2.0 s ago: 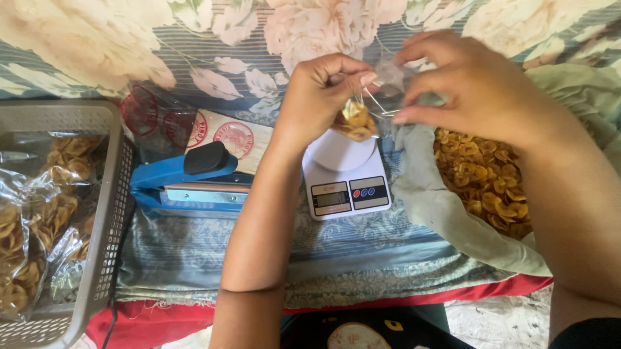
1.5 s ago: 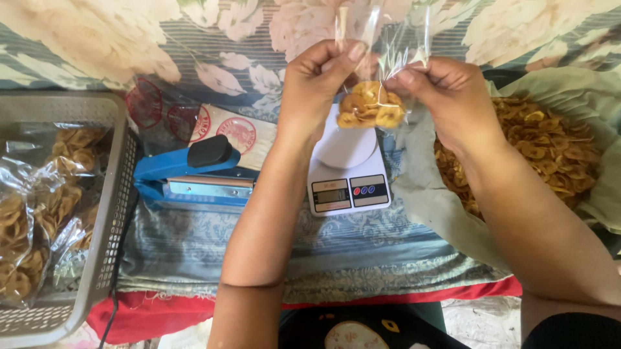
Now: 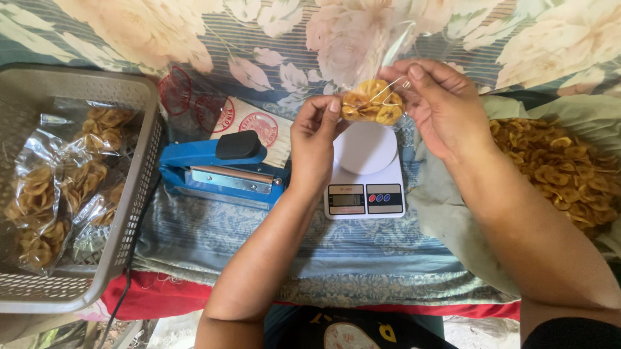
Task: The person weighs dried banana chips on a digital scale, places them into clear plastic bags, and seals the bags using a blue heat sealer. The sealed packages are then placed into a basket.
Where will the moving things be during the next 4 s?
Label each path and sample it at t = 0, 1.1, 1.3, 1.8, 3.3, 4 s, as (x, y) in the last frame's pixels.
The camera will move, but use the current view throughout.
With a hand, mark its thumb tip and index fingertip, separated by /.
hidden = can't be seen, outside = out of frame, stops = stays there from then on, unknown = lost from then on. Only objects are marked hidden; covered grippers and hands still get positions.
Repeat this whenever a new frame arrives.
clear bag of banana chips: (374, 93) (367, 102) (364, 104) (361, 117) (210, 193) (208, 185)
left hand: (335, 102)/(343, 99) (333, 102)/(340, 96) (328, 101)/(336, 98) (345, 98)/(352, 96) (222, 202)/(195, 187) (225, 200)/(177, 184)
right hand: (418, 70)/(403, 66) (402, 81)/(391, 74) (404, 81)/(391, 73) (394, 100)/(385, 83) (219, 197)/(186, 168) (242, 126)/(211, 102)

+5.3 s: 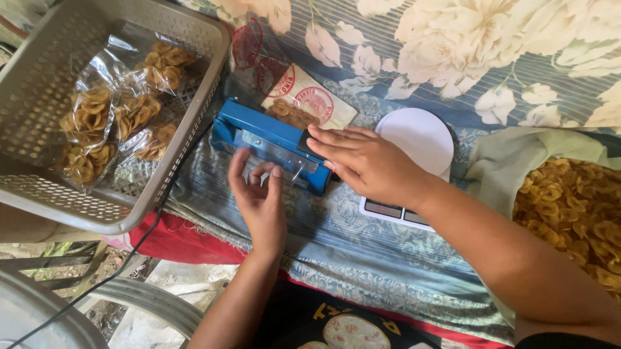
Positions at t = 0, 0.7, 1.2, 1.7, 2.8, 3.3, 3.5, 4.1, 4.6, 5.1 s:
left hand: (280, 172)/(244, 150) (262, 163)/(268, 159) (275, 169)/(266, 154) (285, 169)/(267, 150) (289, 166)/(268, 147) (275, 167)/(242, 151) (261, 161)/(267, 158) (278, 158)/(284, 171) stops
right hand: (330, 166)/(309, 142) (335, 168)/(310, 144) (335, 168)/(311, 144) (332, 163)/(309, 139) (316, 161)/(289, 136) (322, 162)/(295, 139) (321, 163)/(296, 140) stops

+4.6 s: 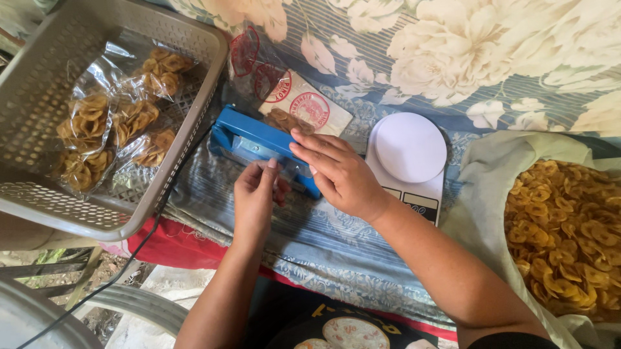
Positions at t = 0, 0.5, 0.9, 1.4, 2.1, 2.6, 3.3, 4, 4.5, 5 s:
clear bag of banana chips: (286, 123) (286, 124) (278, 121) (419, 163) (446, 128) (439, 122) (440, 130) (448, 121) (146, 84) (146, 84)
blue heat sealer: (267, 149) (266, 150) (265, 150) (291, 139) stops
left hand: (273, 161)/(281, 171) (276, 164)/(282, 175) (275, 164)/(282, 175) (415, 153)/(423, 155) (445, 114)/(453, 102) (435, 111)/(444, 98) (443, 121)/(452, 109) (416, 107)/(428, 104) (66, 39)/outside (439, 151)/(454, 105)
right hand: (314, 167)/(292, 147) (315, 169)/(293, 147) (310, 160)/(284, 135) (421, 180)/(425, 122) (457, 124)/(454, 105) (449, 122)/(445, 105) (448, 129)/(446, 115) (464, 132)/(451, 112) (356, 150)/(361, 124) (430, 120)/(422, 108)

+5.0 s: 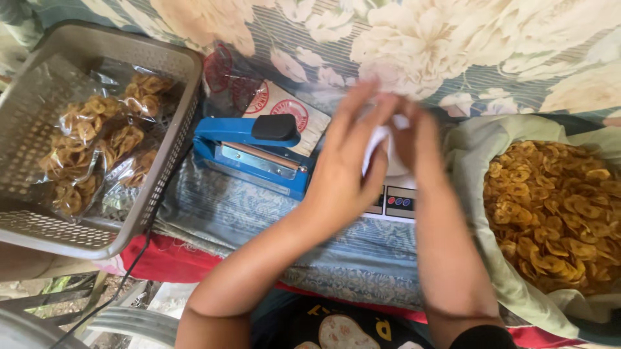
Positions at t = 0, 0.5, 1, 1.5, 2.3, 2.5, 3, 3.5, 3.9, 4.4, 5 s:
clear plastic bag: (400, 114) (442, 93) (480, 110) (510, 122) (521, 132) (521, 132) (514, 137) (521, 135) (519, 135) (519, 134) (521, 147)
left hand: (381, 143)/(382, 100) (401, 79)/(405, 70) (474, 102)/(458, 98) (503, 105)/(495, 101) (505, 134)/(535, 115) (500, 141)/(536, 114) (501, 147)/(528, 118) (496, 142)/(529, 108) (496, 143)/(529, 112) (493, 143)/(527, 113) (502, 156)/(535, 128)
right hand: (386, 115)/(378, 105) (507, 105)/(496, 95) (475, 117)/(492, 103) (537, 118)/(546, 115) (543, 203)/(542, 194) (568, 178)/(568, 168) (518, 156)/(516, 140) (546, 191)/(547, 174) (573, 177)/(562, 168) (518, 183)/(529, 164) (539, 162)/(544, 150)

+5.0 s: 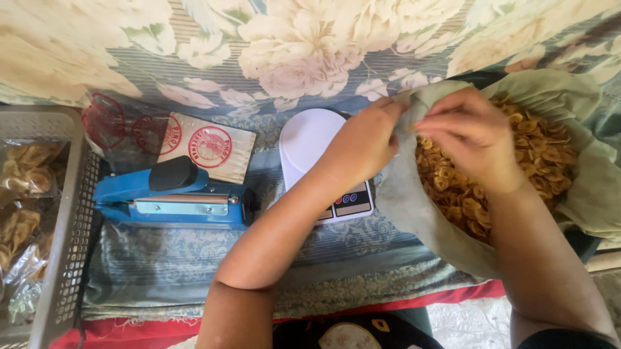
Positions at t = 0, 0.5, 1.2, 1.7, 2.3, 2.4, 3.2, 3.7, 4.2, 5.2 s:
clear plastic bag: (403, 124) (392, 110) (401, 114) (408, 120) (406, 114) (405, 114) (405, 114) (410, 120) (406, 114) (405, 117)
left hand: (391, 137)/(408, 104) (371, 123)/(389, 87) (383, 128)/(410, 89) (392, 134)/(413, 105) (386, 130)/(407, 95) (386, 131)/(407, 96) (387, 131)/(408, 95) (393, 136)/(415, 103) (389, 130)/(407, 94) (387, 133)/(405, 98)
right hand: (421, 134)/(419, 124) (463, 112)/(454, 103) (438, 130)/(445, 125) (434, 123)/(426, 116) (456, 110)/(460, 104) (464, 106)/(465, 103) (442, 139)/(440, 123) (466, 117)/(458, 100) (444, 117)/(440, 106) (441, 117)/(437, 109)

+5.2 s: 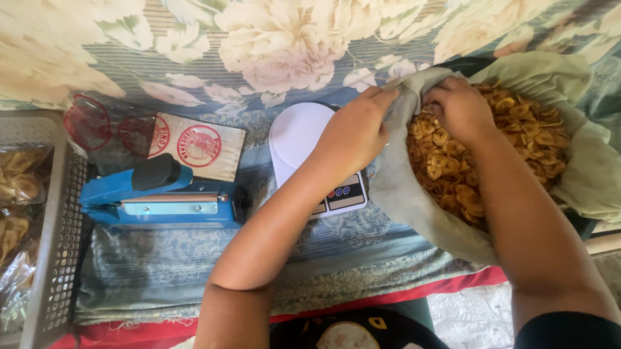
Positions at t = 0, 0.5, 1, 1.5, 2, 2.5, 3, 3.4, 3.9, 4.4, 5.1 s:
right hand: (433, 108)/(428, 100) (419, 113)/(415, 103) (444, 142)/(446, 129) (475, 110)/(474, 105) (451, 89)/(444, 77) (467, 109)/(468, 105) (440, 109)/(436, 101) (446, 107)/(443, 100) (454, 134)/(437, 106) (452, 131)/(449, 120) (462, 110)/(443, 101)

